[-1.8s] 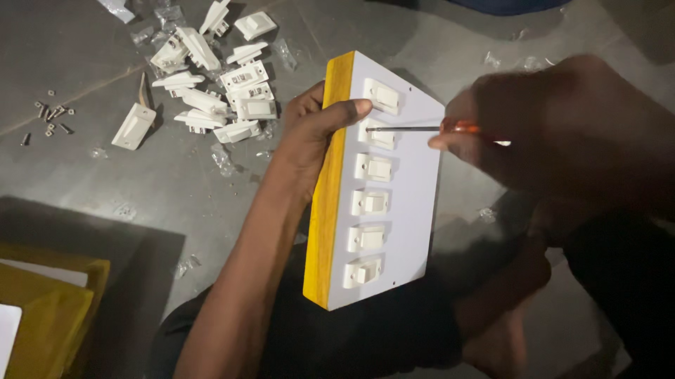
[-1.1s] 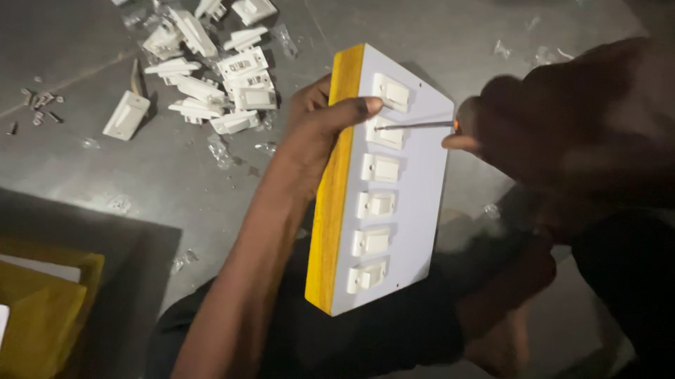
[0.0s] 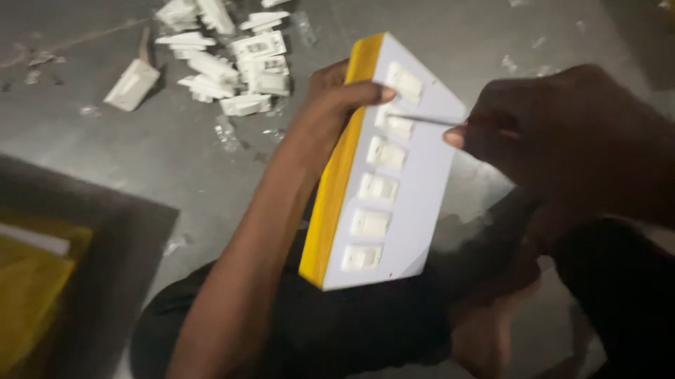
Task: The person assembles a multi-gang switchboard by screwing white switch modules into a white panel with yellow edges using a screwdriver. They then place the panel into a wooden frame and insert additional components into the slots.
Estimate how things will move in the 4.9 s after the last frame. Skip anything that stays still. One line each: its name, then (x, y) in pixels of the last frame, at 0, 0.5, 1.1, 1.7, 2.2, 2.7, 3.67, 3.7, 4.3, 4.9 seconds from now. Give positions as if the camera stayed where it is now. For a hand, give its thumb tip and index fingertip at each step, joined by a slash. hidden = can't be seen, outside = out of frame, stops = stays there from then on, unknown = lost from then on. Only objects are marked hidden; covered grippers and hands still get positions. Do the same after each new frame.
yellow-edged switchboard with six switches: (385, 166) (390, 169) (390, 172) (389, 176) (390, 178) (392, 182) (389, 182) (388, 182) (392, 185) (393, 188)
red-handled screwdriver: (464, 126) (477, 152) (475, 134) (465, 139) (467, 144) (472, 151) (469, 153) (470, 151) (468, 150) (465, 154)
left hand: (388, 98)/(391, 83) (377, 73)/(391, 91) (379, 82)/(394, 98) (374, 78)/(387, 94) (374, 78)/(384, 95) (374, 87)/(383, 100) (369, 98)/(382, 110) (368, 98)/(383, 111) (369, 115)/(386, 114) (366, 120)/(384, 108)
right hand: (482, 178)/(464, 135) (504, 188)/(501, 157) (505, 165)/(477, 123) (490, 151)/(526, 157) (495, 166)/(512, 141) (492, 178)/(503, 144) (482, 172)/(499, 161) (478, 168)/(503, 168) (481, 170)/(504, 161) (491, 176)/(481, 142)

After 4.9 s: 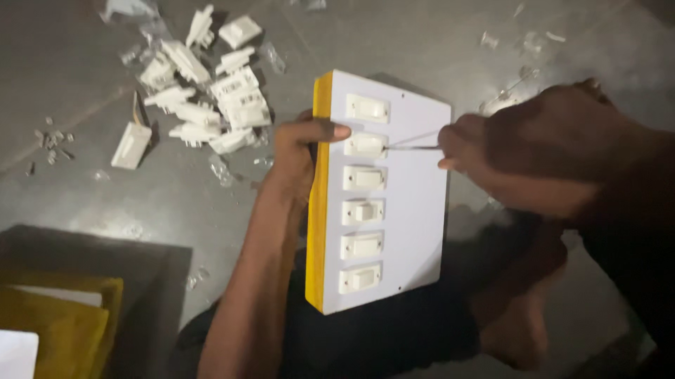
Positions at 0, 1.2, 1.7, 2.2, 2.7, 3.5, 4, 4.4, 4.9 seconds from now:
yellow-edged switchboard with six switches: (378, 189) (385, 202) (383, 133) (384, 128) (383, 130) (377, 124) (374, 125) (377, 126) (380, 129)
red-handled screwdriver: (438, 148) (455, 156) (476, 136) (450, 118) (458, 109) (437, 69) (431, 74) (435, 71) (438, 84)
left hand: (338, 129)/(360, 111) (350, 149)/(366, 124) (293, 88)/(338, 83) (325, 96)/(355, 92) (326, 100)/(359, 94) (317, 98)/(352, 87) (314, 102)/(355, 86) (320, 100)/(354, 87) (331, 116)/(363, 91)
right hand: (465, 167)/(452, 134) (450, 174)/(479, 166) (509, 180)/(492, 138) (469, 137)/(475, 113) (486, 127)/(476, 100) (464, 61)/(491, 36) (491, 73)/(498, 45) (471, 90)/(492, 61) (462, 92)/(462, 50)

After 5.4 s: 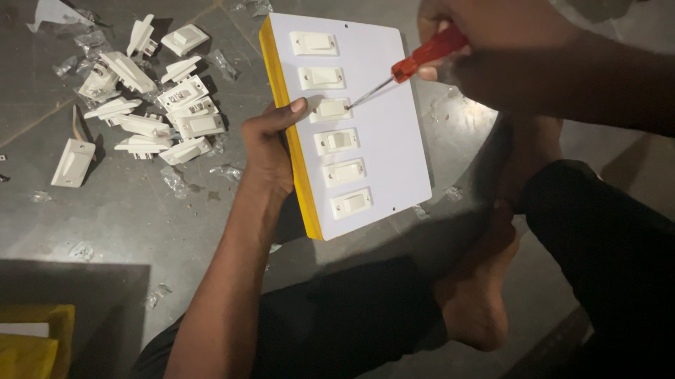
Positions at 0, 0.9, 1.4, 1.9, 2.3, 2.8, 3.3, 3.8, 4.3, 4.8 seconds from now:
yellow-edged switchboard with six switches: (346, 123) (350, 125) (355, 132) (357, 139) stops
red-handled screwdriver: (403, 71) (392, 72) (403, 104) (415, 116) (407, 118) (396, 113) (404, 114) stops
left hand: (297, 111)/(324, 95) (306, 114)/(332, 88) (311, 127)/(337, 102) stops
right hand: (433, 76)/(436, 50) (406, 77)/(410, 46) (415, 119)/(435, 109) (472, 121)/(438, 90) (499, 145)/(424, 91) (499, 156)/(464, 75) (475, 122)/(449, 80) (450, 126)/(457, 90) (466, 104)/(457, 86) (472, 124)/(440, 85)

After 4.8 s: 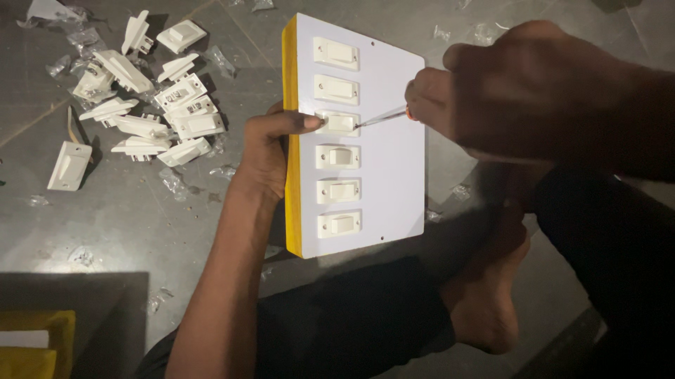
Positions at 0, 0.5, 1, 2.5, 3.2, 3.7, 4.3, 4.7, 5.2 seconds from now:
yellow-edged switchboard with six switches: (354, 136) (356, 137) (356, 140) (352, 152) (360, 150) (260, 180) hidden hidden (385, 225)
red-handled screwdriver: (407, 112) (400, 117) (414, 116) (407, 125) (431, 131) (538, 13) hidden hidden (566, 166)
left hand: (307, 124)/(337, 98) (310, 126)/(332, 98) (312, 132)/(334, 102) (308, 149)/(327, 121) (326, 145)/(340, 127) (244, 251)/(205, 151) unknown
right hand: (477, 117)/(443, 76) (459, 130)/(450, 74) (456, 128)/(450, 89) (424, 137)/(421, 115) (457, 171)/(427, 139) (655, 24)/(625, 1) unknown

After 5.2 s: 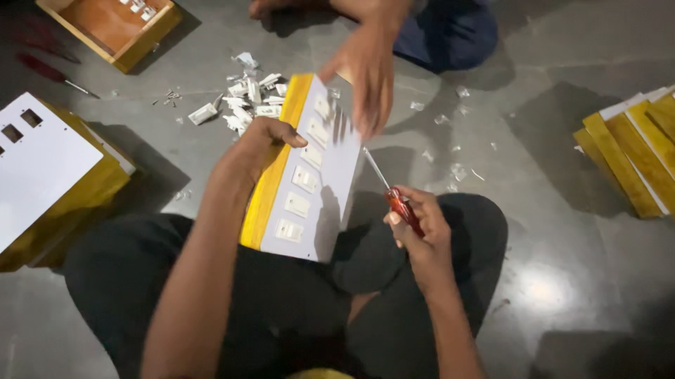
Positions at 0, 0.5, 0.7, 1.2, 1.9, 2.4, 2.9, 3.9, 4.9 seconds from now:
yellow-edged switchboard with six switches: (303, 171) (301, 163) (303, 150) (297, 167) (304, 169) (301, 170) (302, 170) (331, 128) (362, 69)
red-handled screwdriver: (394, 196) (328, 124) (329, 117) (319, 126) (377, 163) (365, 165) (366, 166) (401, 115) hidden
left hand: (299, 136)/(311, 133) (297, 161)/(306, 144) (307, 160)/(313, 139) (302, 161)/(310, 150) (304, 163)/(308, 149) (300, 161)/(302, 148) (299, 160)/(302, 147) (321, 114)/(330, 104) (289, 111)/(291, 110)
right hand: (392, 213)/(397, 188) (325, 136)/(334, 119) (315, 135)/(332, 121) (308, 142)/(326, 126) (386, 170)/(392, 161) (369, 177)/(374, 163) (371, 181)/(377, 167) (420, 101)/(421, 107) (509, 136)/(508, 137)

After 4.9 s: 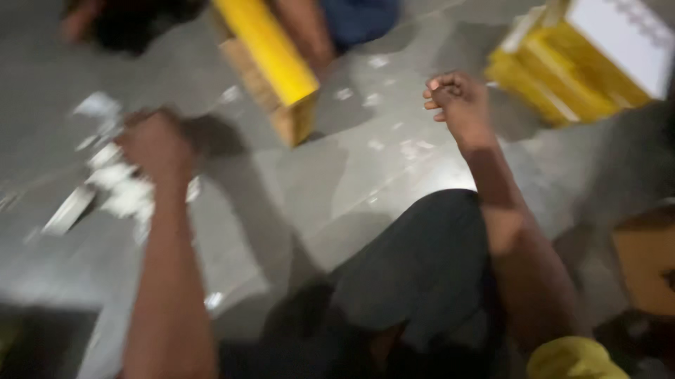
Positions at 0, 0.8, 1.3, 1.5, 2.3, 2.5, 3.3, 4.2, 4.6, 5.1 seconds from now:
yellow-edged switchboard with empty slots: (620, 47) (618, 40) (403, 97) (245, 253) (280, 193) (284, 190) stops
white switch module: hidden hidden (135, 236) (178, 242) (294, 264) (298, 266) (258, 218) (244, 227) stops
right hand: (439, 83)/(436, 83) (528, 35)/outside (393, 143)/(381, 87) (364, 228)/(330, 187) (344, 129)/(330, 127) (330, 137)/(325, 126) (273, 229)/(273, 212) (258, 238)/(255, 226) (255, 238)/(252, 224) (256, 223)/(257, 222)

